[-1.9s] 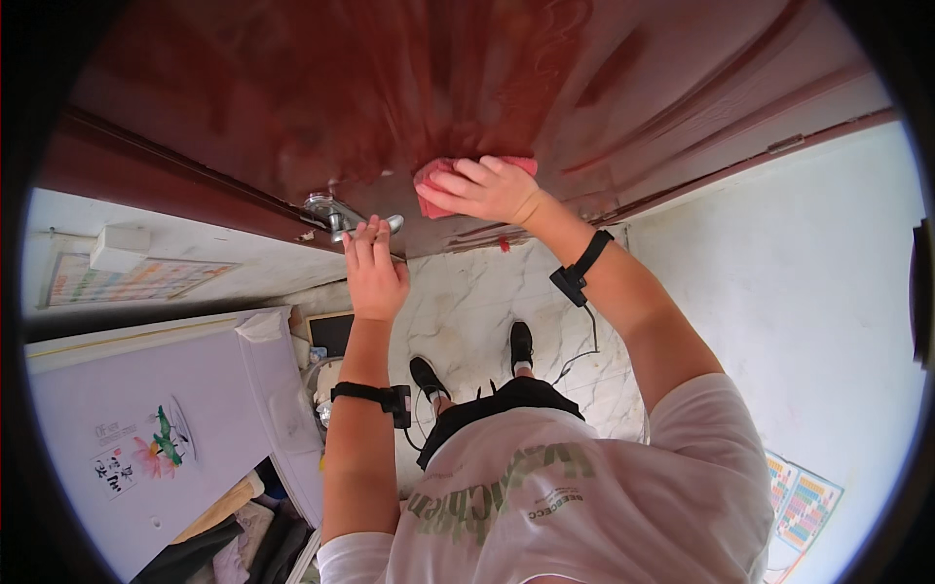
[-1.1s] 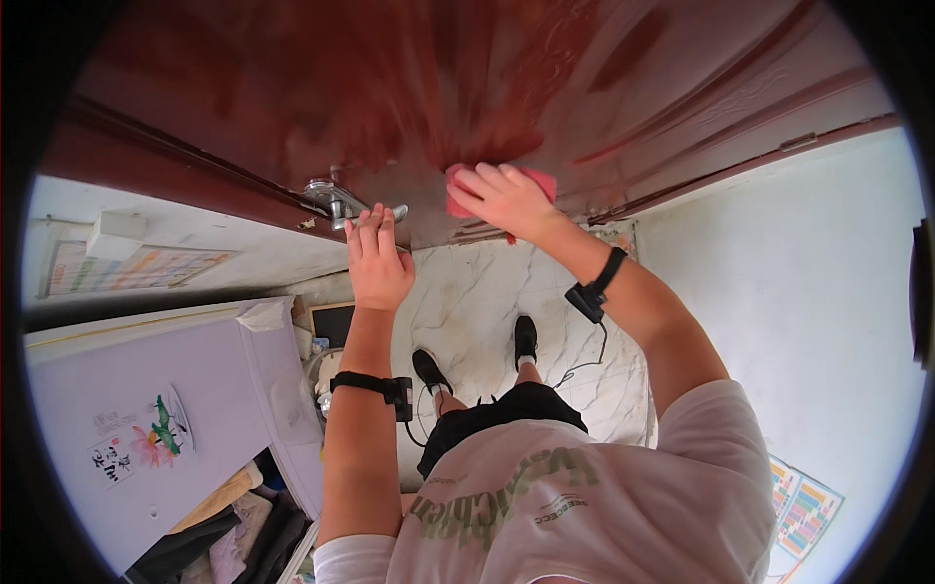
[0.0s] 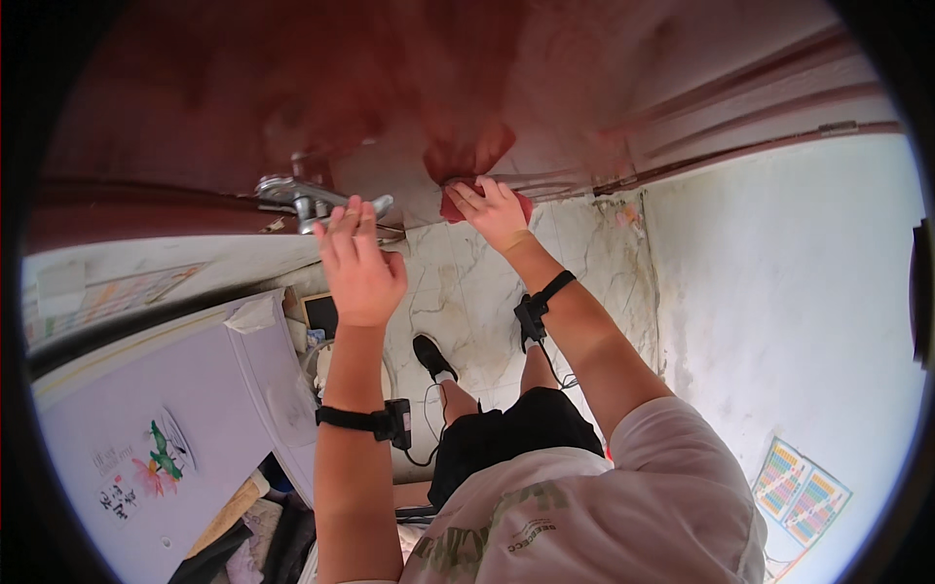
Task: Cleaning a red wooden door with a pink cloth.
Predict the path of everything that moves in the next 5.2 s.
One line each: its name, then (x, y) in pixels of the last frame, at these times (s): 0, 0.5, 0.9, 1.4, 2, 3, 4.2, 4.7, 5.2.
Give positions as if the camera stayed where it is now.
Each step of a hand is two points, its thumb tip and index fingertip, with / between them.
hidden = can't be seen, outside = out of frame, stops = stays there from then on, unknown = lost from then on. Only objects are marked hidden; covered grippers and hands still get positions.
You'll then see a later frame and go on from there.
pink cloth: (479, 203) (546, 196) (643, 168) (819, 114) (713, 81) hidden hidden hidden hidden
left hand: (379, 249)/(365, 200) (355, 246)/(338, 205) (336, 244)/(316, 207) (356, 248)/(331, 192) (384, 242)/(352, 181) (396, 247)/(369, 177) (403, 238)/(369, 171) (395, 236)/(363, 172) (367, 233)/(347, 174)
right hand: (469, 202)/(453, 181) (544, 194)/(534, 177) (650, 176)/(648, 152) (812, 117)/(850, 103) (698, 74)/(757, 73) unknown

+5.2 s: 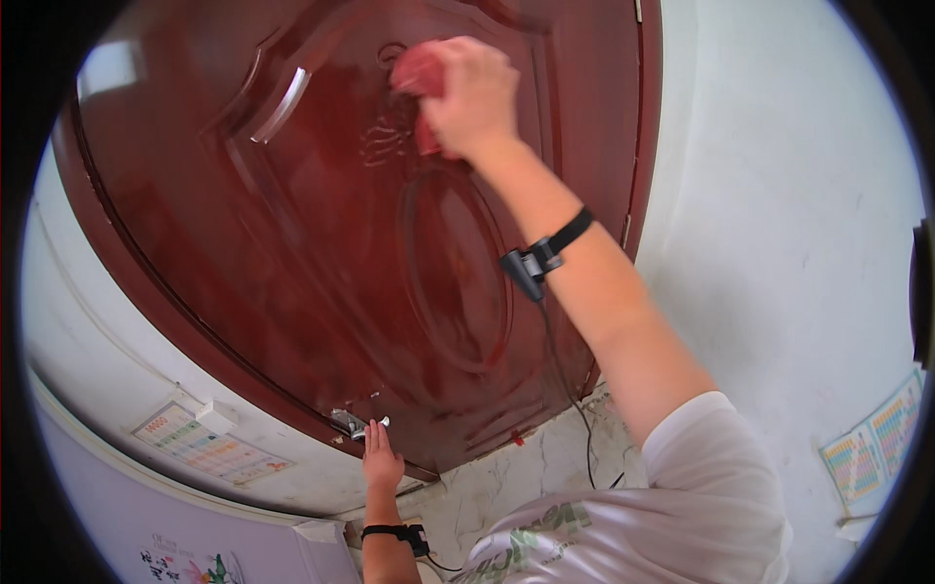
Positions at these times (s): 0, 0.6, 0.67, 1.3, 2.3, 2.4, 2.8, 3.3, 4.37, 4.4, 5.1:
pink cloth: (428, 88) (388, 56) (343, 75) (408, 34) (319, 186) (335, 223) (344, 165) (356, 237) (334, 146) (321, 166) (462, 73)
left hand: (393, 452)/(377, 418) (258, 298)/(237, 256) (250, 285)/(225, 246) (238, 265)/(212, 232) (242, 261)/(215, 226) (243, 260)/(216, 225) unknown
right hand: (429, 89)/(432, 46) (371, 68)/(376, 19) (327, 94)/(320, 48) (395, 35)/outside (315, 208)/(282, 178) (333, 247)/(294, 225) (358, 158)/(325, 146) (361, 250)/(328, 230) (343, 161)/(315, 128) (330, 176)/(301, 146) (455, 64)/(487, 25)

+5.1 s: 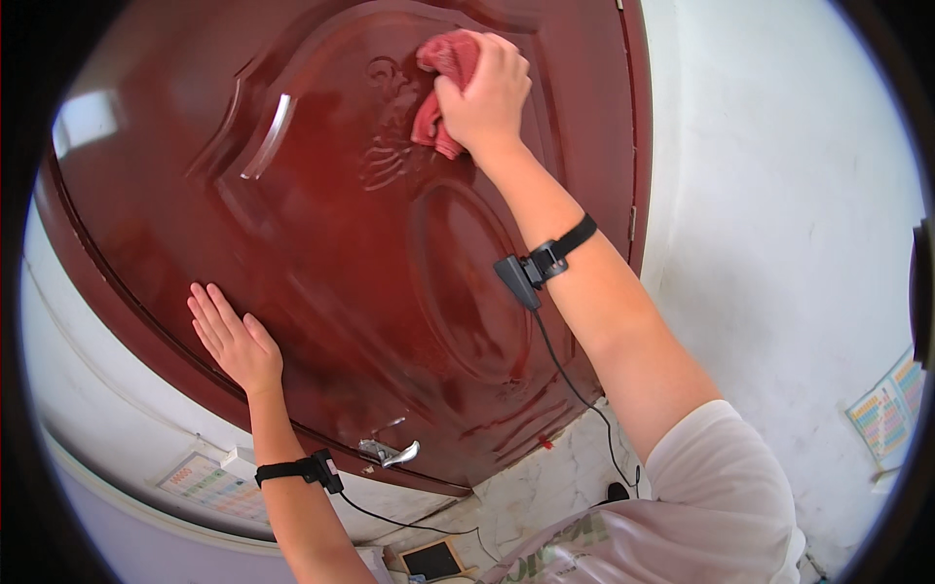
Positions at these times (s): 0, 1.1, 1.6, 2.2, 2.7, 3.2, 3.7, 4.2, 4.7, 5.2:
pink cloth: (449, 85) (505, 234) (531, 289) (519, 243) (537, 362) (519, 231) (537, 357) (547, 396) (562, 293) (516, 395)
right hand: (439, 75)/(467, 32) (502, 244)/(476, 237) (528, 296)/(505, 303) (519, 250)/(498, 236) (528, 375)/(515, 375) (521, 226)/(506, 192) (530, 364)/(513, 364) (542, 406)/(526, 400) (571, 275)/(581, 259) (527, 382)/(539, 387)

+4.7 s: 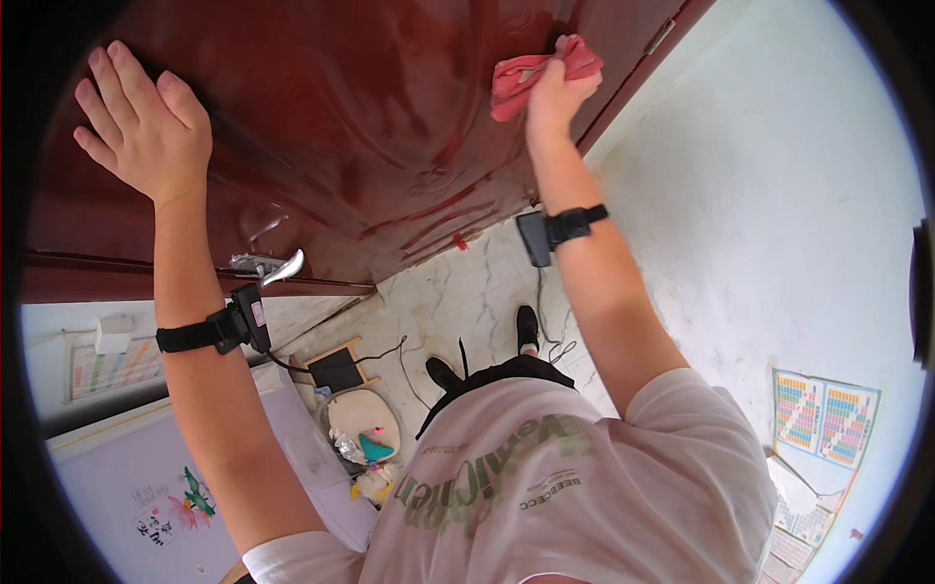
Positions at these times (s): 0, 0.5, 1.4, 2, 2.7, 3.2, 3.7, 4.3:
pink cloth: (538, 76) (439, 188) (420, 208) (322, 40) (457, 125) (434, 167) (378, 143) (400, 213)
right hand: (559, 58)/(580, 44) (456, 175)/(468, 183) (420, 184)/(432, 159) (336, 39)/outside (457, 122)/(470, 86) (434, 158)/(454, 139) (390, 153)/(377, 119) (384, 230)/(366, 228)

